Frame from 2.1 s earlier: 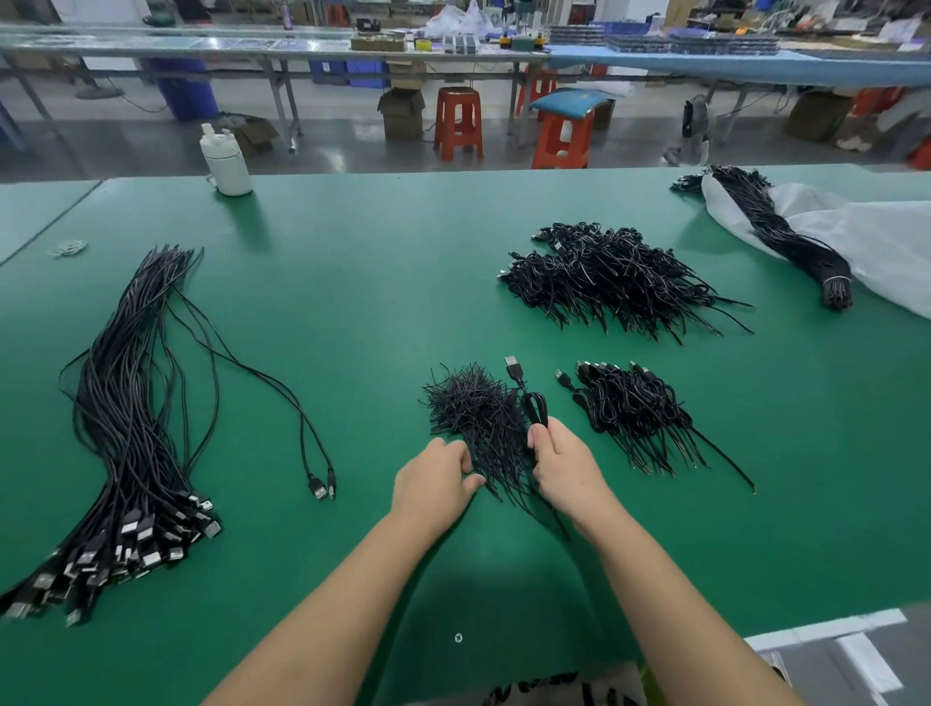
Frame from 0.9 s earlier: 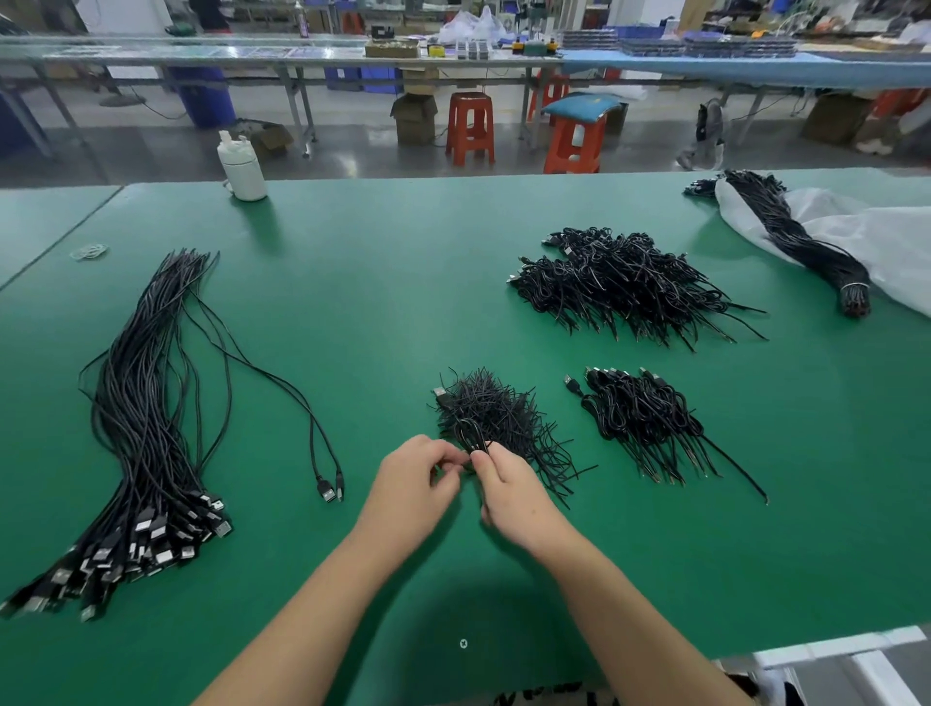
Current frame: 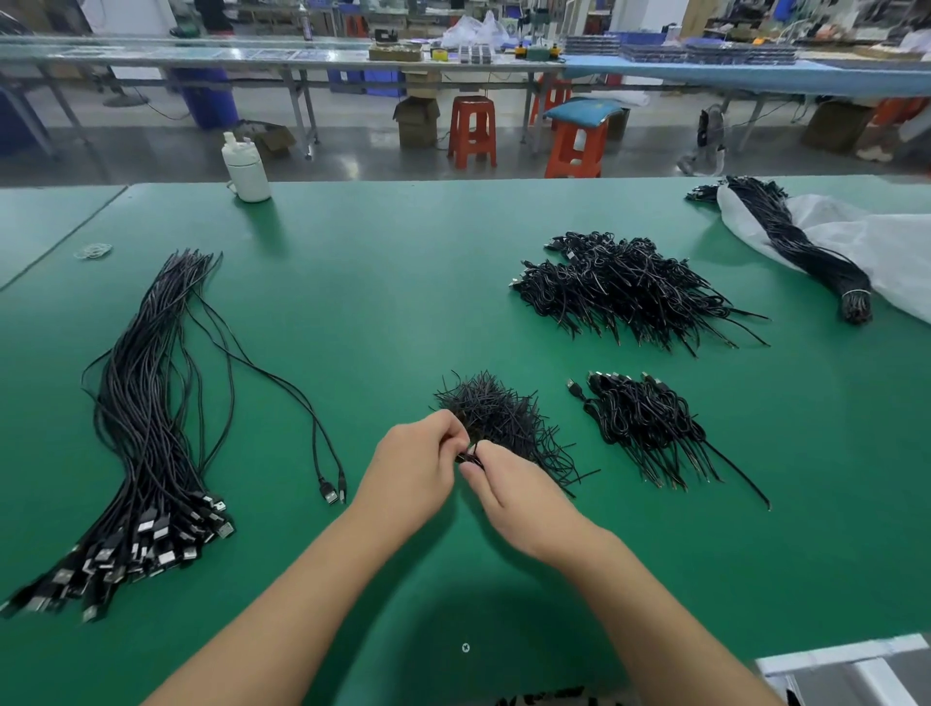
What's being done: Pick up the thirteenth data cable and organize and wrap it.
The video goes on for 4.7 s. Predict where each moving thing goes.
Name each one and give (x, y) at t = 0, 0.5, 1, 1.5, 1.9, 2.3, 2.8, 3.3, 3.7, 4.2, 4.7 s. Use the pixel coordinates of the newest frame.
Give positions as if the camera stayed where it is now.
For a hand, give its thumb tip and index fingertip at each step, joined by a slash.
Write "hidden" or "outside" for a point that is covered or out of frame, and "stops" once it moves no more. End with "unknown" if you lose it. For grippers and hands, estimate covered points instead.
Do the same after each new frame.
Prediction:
black USB data cable: (470, 457) (470, 461) (473, 463) (475, 474) (454, 457) (463, 461) (475, 460) (491, 462) (476, 439) (491, 463) (471, 434)
black twist tie: (468, 450) (469, 455) (459, 454) (450, 453) (443, 453) (453, 444) (466, 446) (473, 446) (461, 442) (473, 440) (466, 442)
left hand: (454, 439)/(462, 446) (463, 446)/(468, 450) (475, 445)/(472, 455) (461, 472)/(467, 476) (435, 460)/(435, 462) (451, 455)/(446, 449) (460, 453)/(457, 455) (465, 454)/(465, 457) (453, 448)/(451, 451) (466, 446)/(464, 451) (459, 442)/(454, 447)
right hand: (461, 464)/(482, 480) (467, 465)/(470, 471) (478, 466)/(470, 462) (477, 478)/(477, 474) (507, 444)/(495, 411) (472, 460)/(463, 436) (470, 440)/(480, 472) (476, 433)/(480, 428) (468, 459)/(459, 441) (476, 429)/(473, 428) (474, 444)/(471, 453)

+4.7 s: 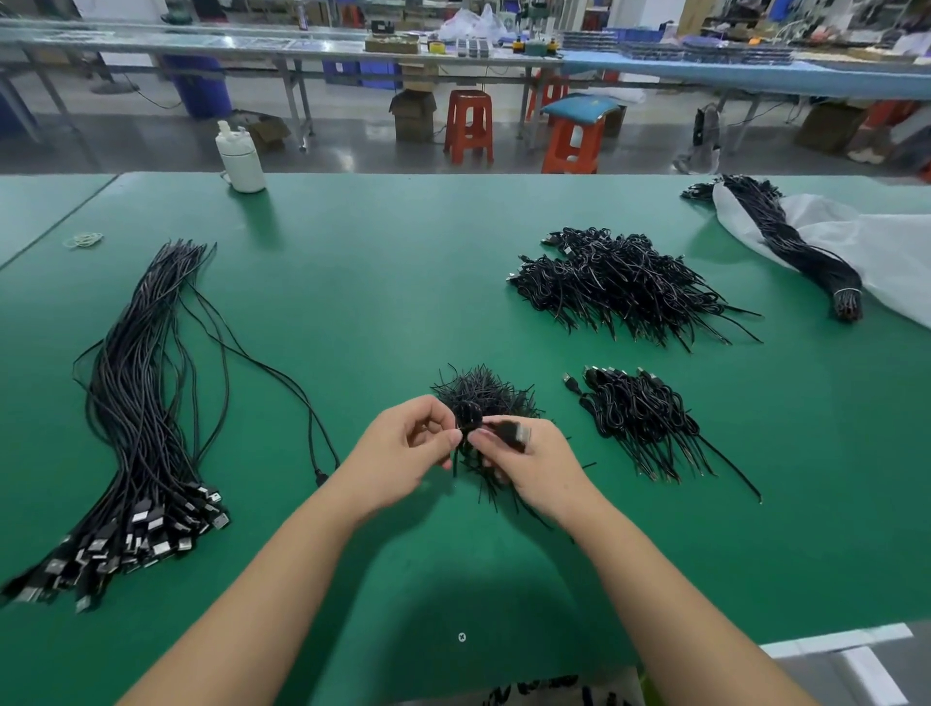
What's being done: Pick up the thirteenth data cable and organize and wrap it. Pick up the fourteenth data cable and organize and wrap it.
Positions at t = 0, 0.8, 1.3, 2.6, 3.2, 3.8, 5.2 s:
black USB data cable: (470, 425) (495, 425) (586, 399) (580, 408) stops
black USB data cable: (255, 361) (255, 361) (255, 361) (255, 361) (266, 360) (313, 365) (437, 512)
black twist tie: (464, 434) (495, 421) hidden hidden hidden hidden hidden
left hand: (457, 433)/(452, 438) (479, 428)/(483, 425) (371, 451)/(375, 440) (368, 445)/(368, 444) (333, 459)/(340, 419) (439, 407)/(443, 398) (379, 301)/(434, 312)
right hand: (472, 435)/(469, 445) (498, 418)/(489, 443) (592, 408)/(610, 423) (566, 440)/(558, 438) (561, 440)/(557, 440) (564, 440)/(561, 439) (449, 443)/(455, 481)

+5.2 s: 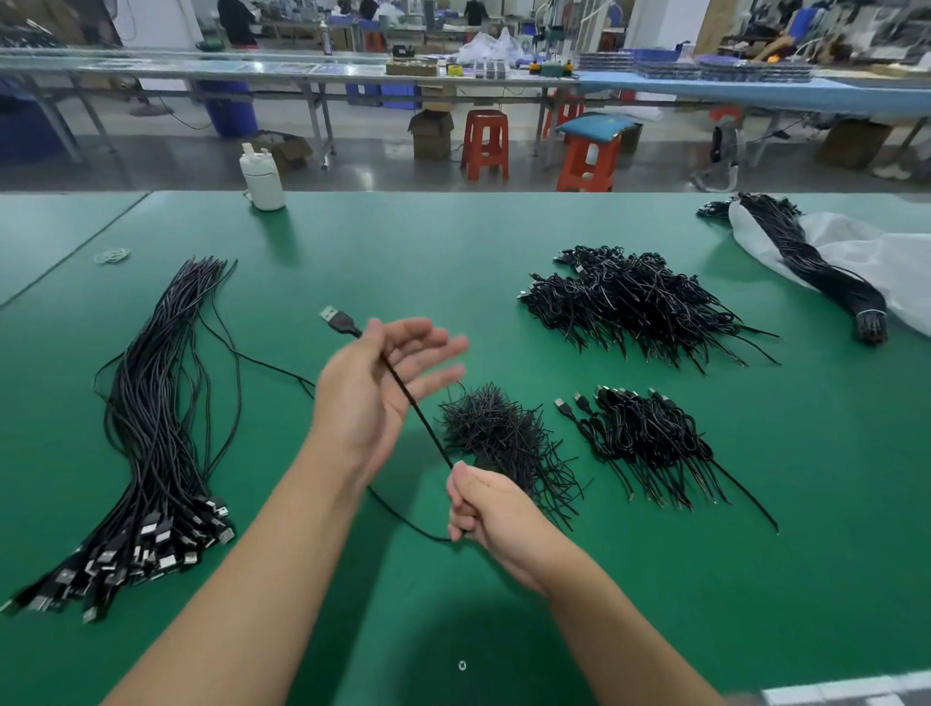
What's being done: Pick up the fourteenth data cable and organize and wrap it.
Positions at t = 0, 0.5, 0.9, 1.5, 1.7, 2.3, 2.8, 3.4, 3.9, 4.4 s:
black USB data cable: (436, 537) (435, 527) (437, 446) (423, 460) (427, 434) (396, 446) (409, 430) (424, 440) (436, 455) (447, 461)
left hand: (386, 323)/(439, 335) (425, 429)/(451, 439) (412, 391)/(444, 399) (417, 478)/(421, 511) (419, 417)/(438, 438) (427, 412)/(449, 447) (415, 394)/(445, 406) (429, 396)/(438, 418) (451, 426)/(469, 458) (463, 441)/(476, 477)
right hand: (453, 464)/(458, 503) (451, 438)/(453, 474) (440, 440)/(444, 476) (445, 444)/(441, 469) (439, 445)/(433, 473) (453, 415)/(439, 447) (438, 431)/(424, 457) (426, 463)/(432, 418) (433, 478)/(438, 447) (433, 486)/(445, 438)

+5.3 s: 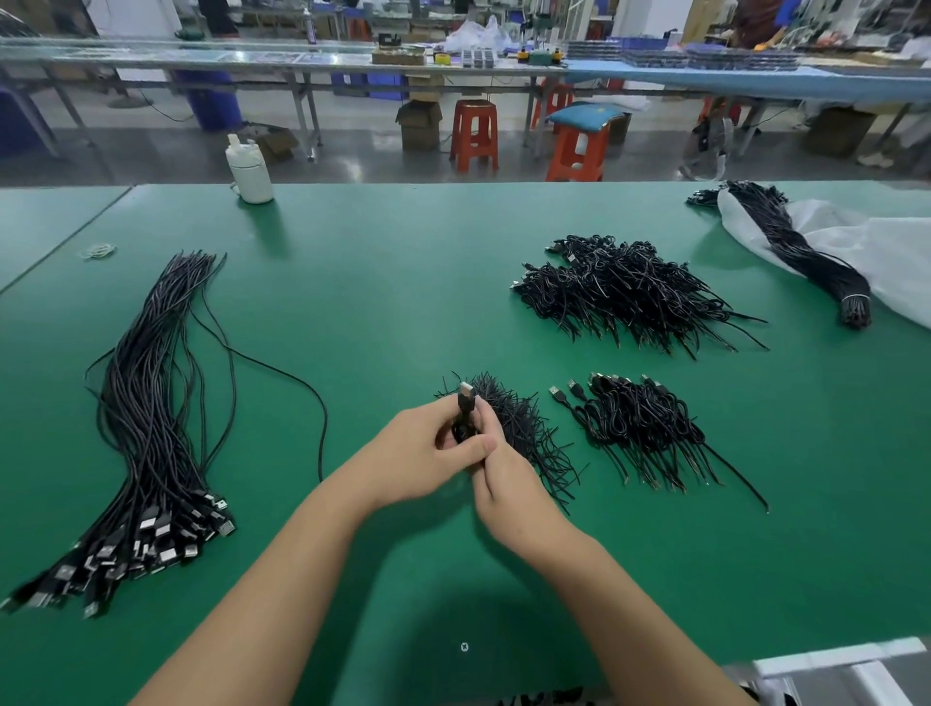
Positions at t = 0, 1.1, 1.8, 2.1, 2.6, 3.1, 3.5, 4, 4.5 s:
black USB data cable: (464, 429) (483, 425) (544, 429) (476, 431) (484, 437) (471, 465) (469, 472) (459, 479) (459, 487)
black twist tie: hidden hidden hidden (463, 440) (476, 442) (474, 461) (472, 466) (469, 467) (467, 473)
left hand: (490, 437)/(473, 437) (500, 420)/(495, 427) (456, 470)/(452, 480) (453, 437)/(457, 442) (458, 451)/(461, 456) (464, 451)/(468, 462) (462, 458)/(461, 473) (460, 462)/(466, 472) (472, 466)/(461, 479)
right hand: (474, 456)/(474, 391) (493, 438)/(489, 442) (541, 436)/(540, 467) (481, 441)/(465, 465) (481, 447)/(489, 471) (477, 465)/(464, 488) (465, 473)/(487, 488) (466, 473)/(477, 487) (473, 479)/(484, 490)

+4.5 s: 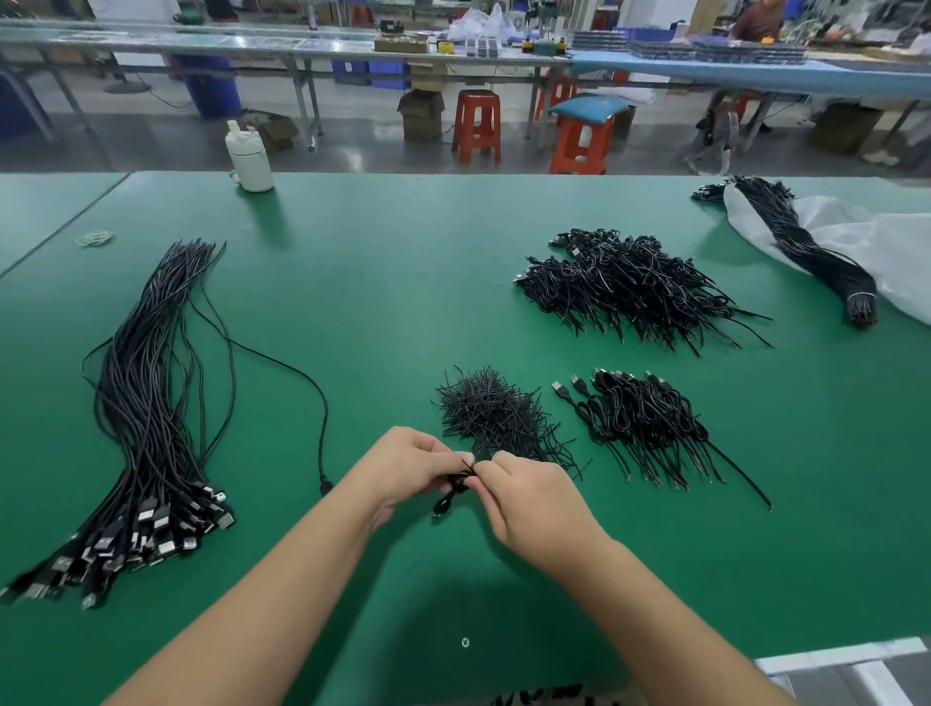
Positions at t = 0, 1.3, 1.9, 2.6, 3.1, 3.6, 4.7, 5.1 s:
black USB data cable: (461, 482) (468, 456) (478, 450) (482, 437) (482, 426) (484, 427) (584, 392) (596, 392)
black twist tie: (470, 469) (450, 441) (466, 427) (476, 420) (466, 422) (479, 418) hidden hidden
left hand: (475, 461)/(463, 474) (457, 454)/(451, 450) (455, 434)/(454, 437) (464, 430)/(463, 436) (457, 422)/(457, 429) (454, 435)/(464, 431) (372, 454)/(372, 448) (369, 457)/(371, 458)
right hand: (476, 474)/(487, 486) (478, 453)/(458, 430) (474, 423)/(470, 423) (480, 418)/(474, 421) (486, 446)/(466, 420) (484, 412)/(478, 439) (587, 400)/(598, 412) (589, 399)/(613, 399)

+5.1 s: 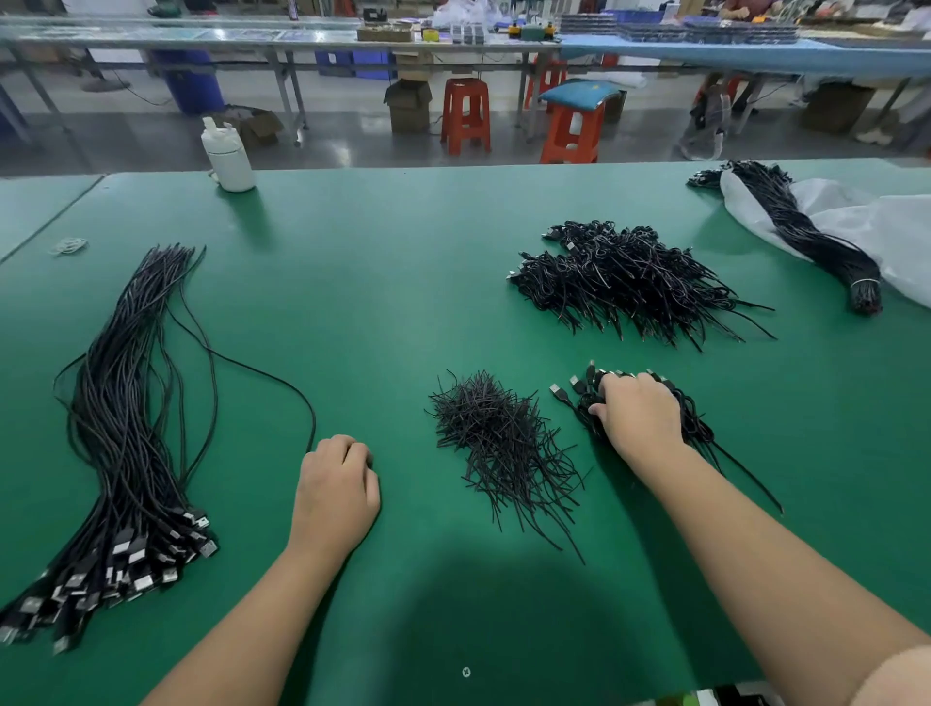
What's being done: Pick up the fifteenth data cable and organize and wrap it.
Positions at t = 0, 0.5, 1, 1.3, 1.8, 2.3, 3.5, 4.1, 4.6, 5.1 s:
black USB data cable: (228, 360) (228, 360) (231, 367) (258, 384) (262, 426) (317, 446) (409, 528) (411, 532) (438, 536) (399, 466)
left hand: (360, 473)/(362, 473) (347, 481)/(345, 467) (329, 471)/(335, 457) (378, 462)/(396, 450) (455, 452)/(436, 488) (489, 452)/(505, 458) (461, 415)/(500, 409) (376, 348)/(442, 355) (430, 471)/(438, 518) (355, 378)/(406, 377)
right hand: (589, 402)/(614, 402) (560, 439)/(555, 437) (565, 444)/(557, 443) (569, 443)/(560, 444) (568, 448)/(561, 449) (498, 422)/(484, 426) (463, 429)/(447, 472) (433, 441)/(443, 482) (446, 432)/(461, 467) (413, 474)/(425, 509)

